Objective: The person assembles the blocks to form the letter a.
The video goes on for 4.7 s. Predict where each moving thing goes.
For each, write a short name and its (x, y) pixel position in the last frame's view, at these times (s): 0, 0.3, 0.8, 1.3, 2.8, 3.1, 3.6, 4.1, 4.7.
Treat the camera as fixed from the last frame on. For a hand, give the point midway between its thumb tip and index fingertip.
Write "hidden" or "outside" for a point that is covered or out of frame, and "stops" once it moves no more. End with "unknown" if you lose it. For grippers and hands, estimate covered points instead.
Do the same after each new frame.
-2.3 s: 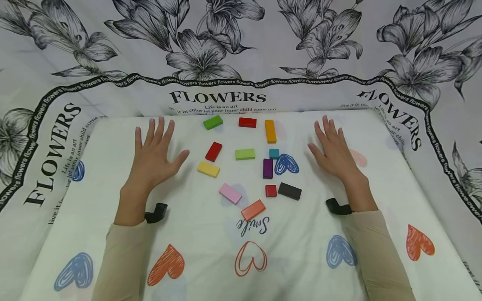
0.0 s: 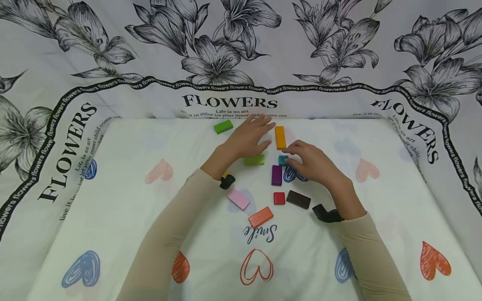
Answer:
left hand: (268, 132) (271, 137) (279, 139) (277, 145) (276, 143) (276, 144) (275, 143) (273, 141) (271, 131)
right hand: (280, 158) (280, 161) (279, 162) (279, 163) (279, 163) (278, 164) (277, 161) (278, 157) (280, 142)

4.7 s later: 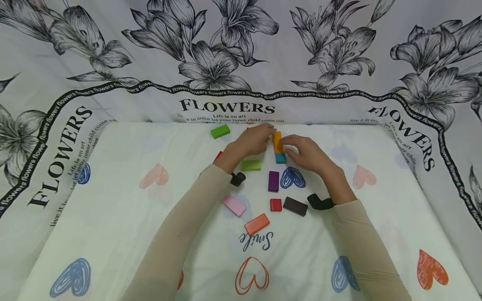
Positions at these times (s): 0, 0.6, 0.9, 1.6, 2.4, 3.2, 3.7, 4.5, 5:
red rectangular block: (255, 133) (257, 134) (257, 133) (257, 134) (265, 133) stops
left hand: (269, 136) (254, 134) (255, 133) (253, 134) (261, 134) (263, 135) (263, 135) (265, 133) (255, 132)

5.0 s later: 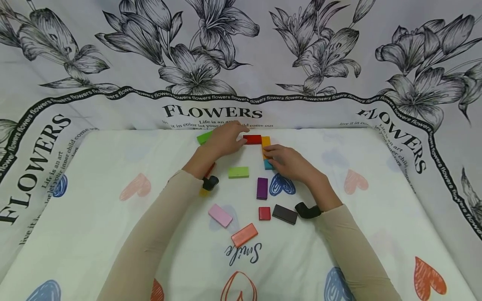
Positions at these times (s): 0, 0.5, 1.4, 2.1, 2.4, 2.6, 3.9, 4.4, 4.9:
green rectangular block: (206, 137) (206, 137) (209, 136) (209, 135) (209, 135) (210, 136) (214, 135) (228, 137) (231, 139)
left hand: (242, 137) (219, 131) (207, 133) (208, 135) (207, 136) (208, 136) (213, 135) (226, 136) (230, 139)

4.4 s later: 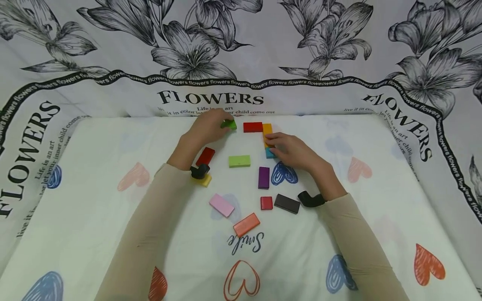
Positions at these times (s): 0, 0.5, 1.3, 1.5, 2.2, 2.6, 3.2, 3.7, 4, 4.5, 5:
left hand: (226, 125) (230, 128) (233, 128) (233, 128) (234, 128) (234, 128) (234, 128) (234, 139) (237, 147) (241, 154) (256, 169)

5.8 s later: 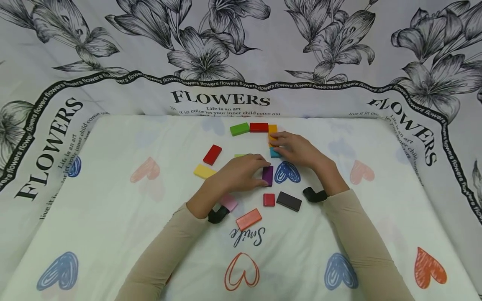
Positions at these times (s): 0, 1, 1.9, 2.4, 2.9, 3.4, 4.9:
purple rectangular block: (267, 176) (267, 176) (267, 175) (270, 173) (276, 169) stops
left hand: (264, 177) (264, 177) (264, 178) (267, 175) (273, 171) (274, 175) (277, 173)

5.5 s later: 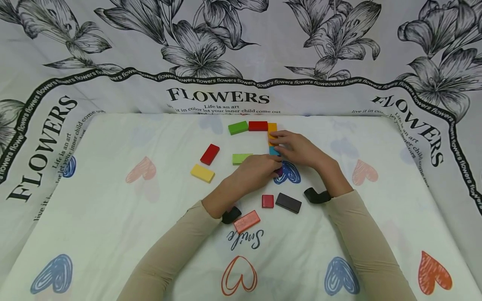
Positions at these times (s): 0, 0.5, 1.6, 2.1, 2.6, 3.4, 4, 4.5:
light lime green rectangular block: (241, 159) (241, 159) (245, 158) (245, 159) (246, 159) (253, 152) (262, 152) (262, 153)
left hand: (276, 173) (277, 172) (244, 159) (243, 160) (244, 161) (250, 154) (257, 149) (259, 154)

